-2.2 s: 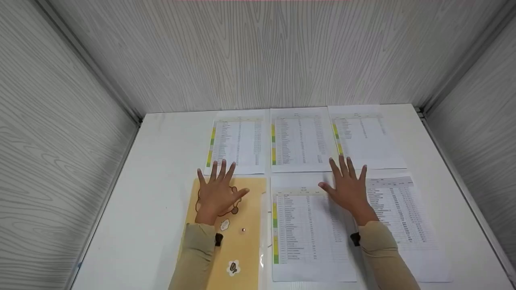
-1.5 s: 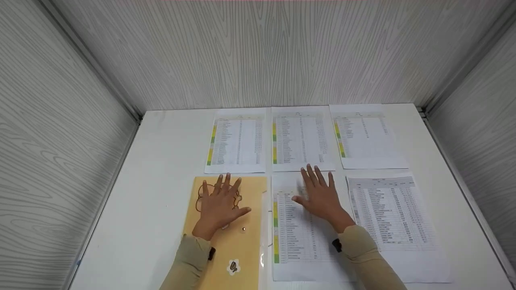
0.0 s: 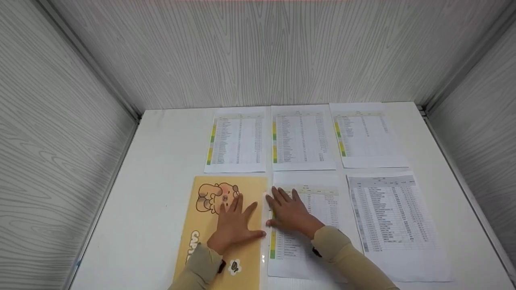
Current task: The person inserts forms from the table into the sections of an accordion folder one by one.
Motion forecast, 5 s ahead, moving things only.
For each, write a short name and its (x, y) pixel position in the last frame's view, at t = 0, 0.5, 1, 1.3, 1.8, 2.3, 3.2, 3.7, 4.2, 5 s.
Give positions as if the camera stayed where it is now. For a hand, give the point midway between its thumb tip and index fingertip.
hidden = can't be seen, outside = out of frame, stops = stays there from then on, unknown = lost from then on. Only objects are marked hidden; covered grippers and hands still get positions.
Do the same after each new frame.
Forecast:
left hand: (257, 212) (257, 214) (257, 213) (256, 212) (253, 207) (245, 210) (233, 208) (219, 204) (204, 201) (197, 200)

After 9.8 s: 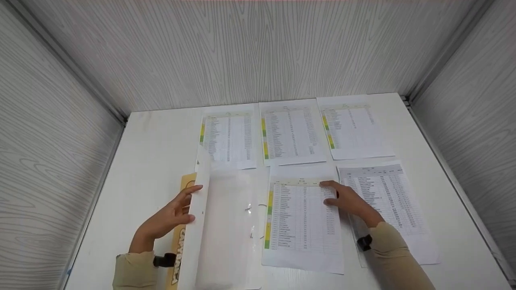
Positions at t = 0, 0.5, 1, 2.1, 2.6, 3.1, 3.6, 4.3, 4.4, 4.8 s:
printed form with yellow-green stripe: (304, 216) (311, 212) (308, 203) (300, 207) (295, 199) (273, 196) (261, 211) (245, 215) stops
left hand: (196, 197) (199, 197) (200, 197) (200, 192) (199, 190) (201, 190) stops
right hand: (318, 188) (326, 178) (328, 166) (320, 167) (320, 160) (300, 158) (280, 167) (259, 169) (257, 169) (259, 177)

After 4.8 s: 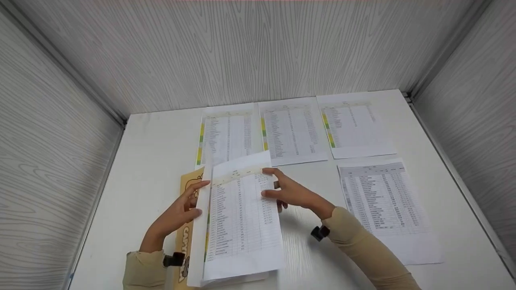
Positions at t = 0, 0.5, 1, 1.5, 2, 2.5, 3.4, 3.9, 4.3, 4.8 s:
printed form with yellow-green stripe: (241, 217) (241, 217) (231, 217) (236, 215) (232, 215) (232, 215) (224, 218) (227, 218) (224, 219) (222, 219)
right hand: (259, 178) (263, 189) (246, 188) (256, 187) (242, 196) (239, 198) (225, 201) (231, 196) (226, 198) (221, 202)

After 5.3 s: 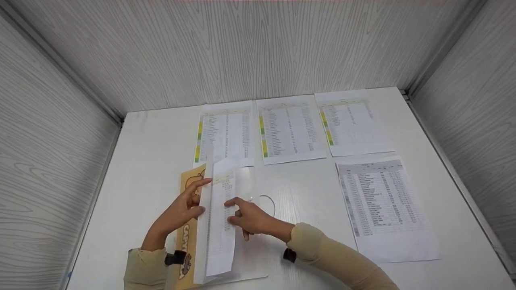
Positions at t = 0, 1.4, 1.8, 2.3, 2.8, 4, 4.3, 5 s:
right hand: (222, 209) (320, 180) (360, 179) (392, 179) (401, 184) (394, 189) (398, 186) (407, 173)

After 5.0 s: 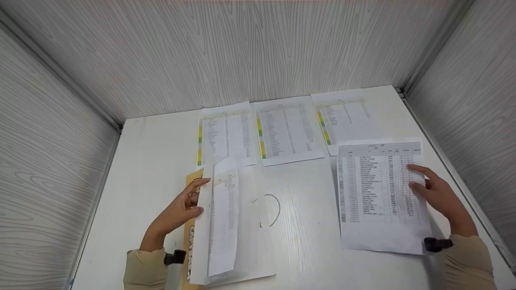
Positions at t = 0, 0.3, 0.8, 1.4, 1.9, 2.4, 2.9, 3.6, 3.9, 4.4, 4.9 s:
printed form with gray header: (382, 194) (382, 173) (370, 154) (345, 157) (319, 168) (293, 178) (283, 188) (274, 206) (267, 210) (258, 212) (254, 213)
right hand: (404, 169) (410, 152) (399, 134) (376, 133) (347, 140) (318, 150) (305, 158) (288, 169) (280, 172) (265, 176) (258, 180)

